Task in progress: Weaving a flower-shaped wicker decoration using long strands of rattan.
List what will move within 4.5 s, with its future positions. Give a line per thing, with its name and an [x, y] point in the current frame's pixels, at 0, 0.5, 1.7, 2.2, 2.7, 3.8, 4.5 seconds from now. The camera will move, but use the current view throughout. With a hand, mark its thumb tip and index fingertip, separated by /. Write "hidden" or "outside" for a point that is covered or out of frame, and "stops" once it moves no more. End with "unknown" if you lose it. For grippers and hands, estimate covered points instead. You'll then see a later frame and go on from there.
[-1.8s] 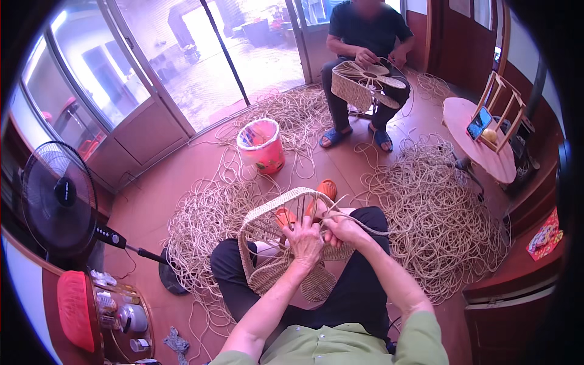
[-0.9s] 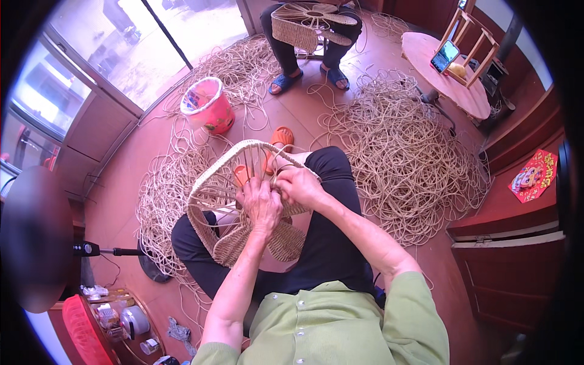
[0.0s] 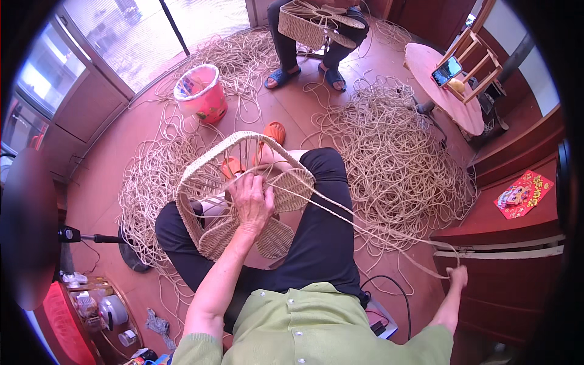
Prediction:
long rattan weaving strand: [365, 226] [331, 173] [281, 154] [372, 231] [336, 209] [317, 195] [320, 179]
left hand: [269, 189]/[263, 179] [267, 186]/[260, 180] [264, 184]/[260, 179] [266, 187]/[261, 181] [250, 173]/[243, 145] [224, 202]/[213, 173] [228, 171]/[222, 137]
right hand: [451, 268]/[461, 262] [363, 180]/[363, 179] [287, 172]/[282, 165] [475, 266]/[468, 266] [262, 177]/[259, 171] [262, 177]/[258, 166] [238, 173]/[242, 169]

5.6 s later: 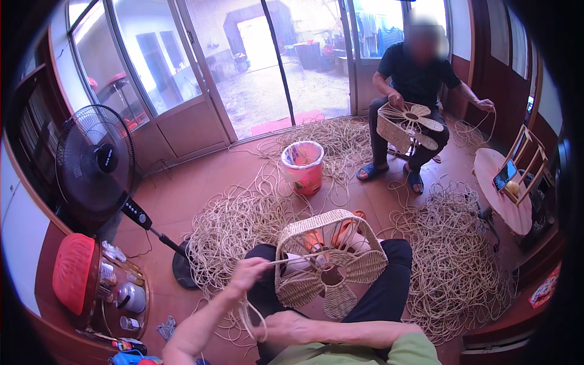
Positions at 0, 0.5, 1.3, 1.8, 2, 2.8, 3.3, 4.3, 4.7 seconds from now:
flower-shaped wicker frame: [330, 263] [329, 261] [318, 261] [315, 263] [315, 263] [318, 262] [316, 263] [317, 262] [323, 263]
long rattan weaving strand: [248, 306] [297, 258] [307, 248] [248, 266] [288, 254] [266, 264] [269, 267] [269, 269] [348, 238]
left hand: [268, 265]/[272, 269] [284, 269]/[281, 251] [298, 249]/[298, 246] [221, 251]/[211, 232] [279, 262]/[277, 249] [319, 241]/[320, 233] [321, 243]/[317, 242] [320, 242]/[319, 232] [318, 252]/[317, 241]
right hand: [268, 337]/[259, 331] [359, 254]/[361, 251] [364, 249]/[364, 247] [349, 255]/[351, 249] [345, 257]/[345, 252] [346, 230]/[339, 234] [330, 252]/[332, 234] [327, 255]/[327, 240] [398, 224]/[396, 221]

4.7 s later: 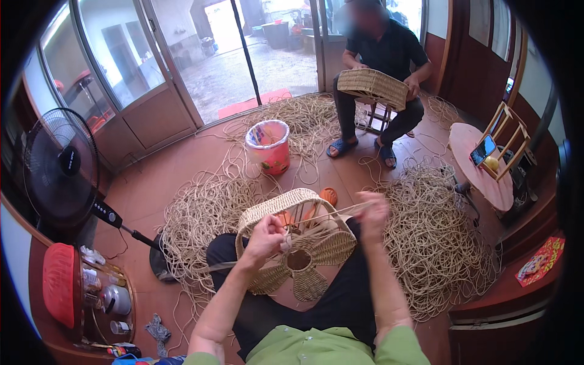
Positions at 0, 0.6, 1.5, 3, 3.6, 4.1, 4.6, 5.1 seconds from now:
long rattan weaving strand: [315, 219] [171, 265] [245, 243] [423, 274] [350, 254] [344, 269] [356, 233] [342, 211]
left hand: [284, 235]/[282, 224] [63, 265]/[66, 267] [298, 218]/[294, 219] [269, 264]/[269, 254] [285, 239]/[289, 220] [299, 241]/[302, 230] [316, 237]/[314, 232] [314, 234]/[313, 230]
right hand: [368, 203]/[366, 199] [430, 255]/[426, 261] [305, 223]/[305, 219] [484, 300]/[487, 300] [373, 271]/[375, 272] [374, 294]/[379, 298] [375, 236]/[385, 236] [326, 223]/[330, 219]

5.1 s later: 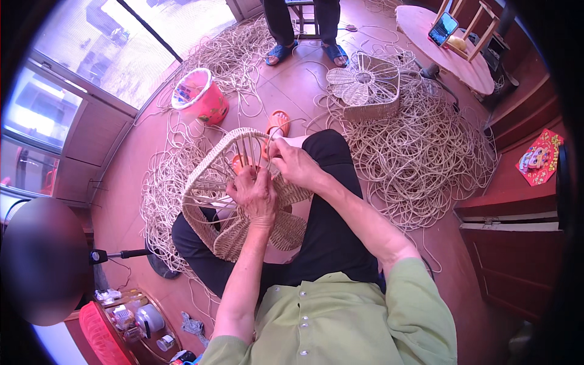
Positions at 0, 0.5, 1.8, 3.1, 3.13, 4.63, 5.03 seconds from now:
long rattan weaving strand: [287, 137] [334, 173] [326, 156] [195, 252] [193, 260] [244, 191] [237, 216]
left hand: [267, 174]/[264, 171] [270, 178]/[266, 173] [249, 174]/[246, 143] [107, 296]/[101, 292] [121, 282]/[118, 276] [232, 177]/[223, 165] [233, 175]/[213, 143]
right hand: [274, 158]/[277, 151] [388, 169]/[393, 164] [264, 166]/[264, 163] [182, 298]/[179, 294] [186, 304]/[182, 301] [247, 181]/[240, 160] [248, 180]/[241, 159]

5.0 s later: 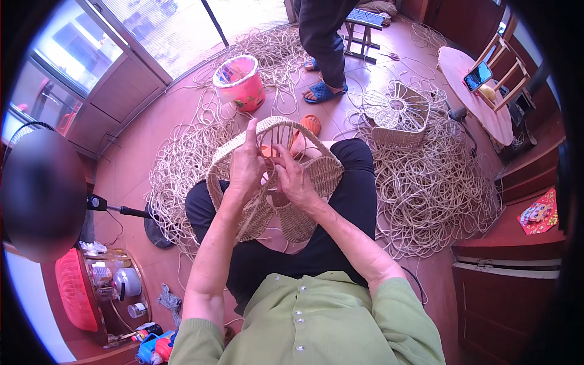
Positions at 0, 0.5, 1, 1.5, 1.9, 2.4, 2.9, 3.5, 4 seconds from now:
long rattan weaving strand: [257, 196] [232, 186] [176, 236] [286, 99] [252, 124] [298, 147] [298, 150] [308, 154] [394, 177]
left hand: [263, 157]/[254, 122] [172, 194]/[178, 179] [53, 323]/[60, 319] [258, 167]/[257, 156] [271, 158]/[269, 155] [280, 161]/[278, 150] [293, 159]/[291, 157] [301, 167]/[297, 159] [305, 171]/[301, 160]
right hand: [278, 165]/[277, 144] [323, 160]/[319, 151] [233, 192]/[232, 185] [310, 122]/[302, 132] [285, 142]/[287, 142] [316, 153]/[313, 155] [305, 153]/[311, 149] [313, 157]/[323, 151] [465, 186]/[480, 183]

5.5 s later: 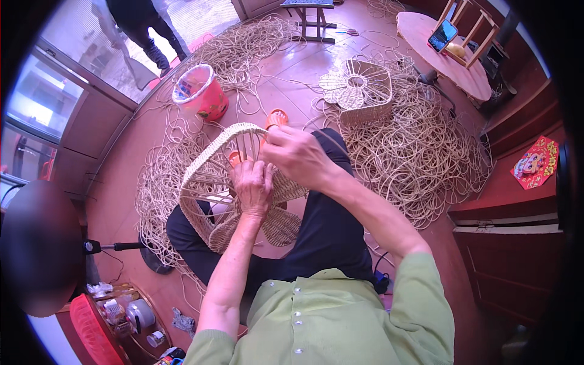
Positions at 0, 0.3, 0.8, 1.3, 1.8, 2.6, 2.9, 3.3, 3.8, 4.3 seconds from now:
flower-shaped wicker frame: [245, 189] [245, 190] [247, 190] [252, 186] [266, 185] [276, 188] [280, 187] [275, 188] [260, 194] [250, 190]
long rattan weaving strand: [328, 139] [263, 135] [279, 149] [281, 151] [297, 150] [305, 160] [310, 156] [303, 155] [322, 150] [382, 184]
black pedestal fan: [82, 246] [82, 246] [82, 246] [82, 246] [82, 246] [73, 250] [74, 251] [77, 259] stops
left hand: [271, 167]/[264, 166] [266, 162]/[261, 161] [274, 170]/[269, 165] [274, 168]/[272, 164] [161, 213]/[146, 205] [88, 240]/[84, 250] [90, 245]/[85, 249] [94, 254]/[90, 255] [110, 260]/[106, 263] [250, 197]/[238, 176]
right hand: [267, 155]/[270, 152] [265, 136]/[270, 131] [284, 160]/[292, 156] [298, 155]/[296, 148] [302, 148]/[303, 149] [310, 146]/[315, 150] [314, 144]/[319, 148] [308, 145]/[311, 147] [344, 133]/[339, 122] [475, 188]/[488, 176]

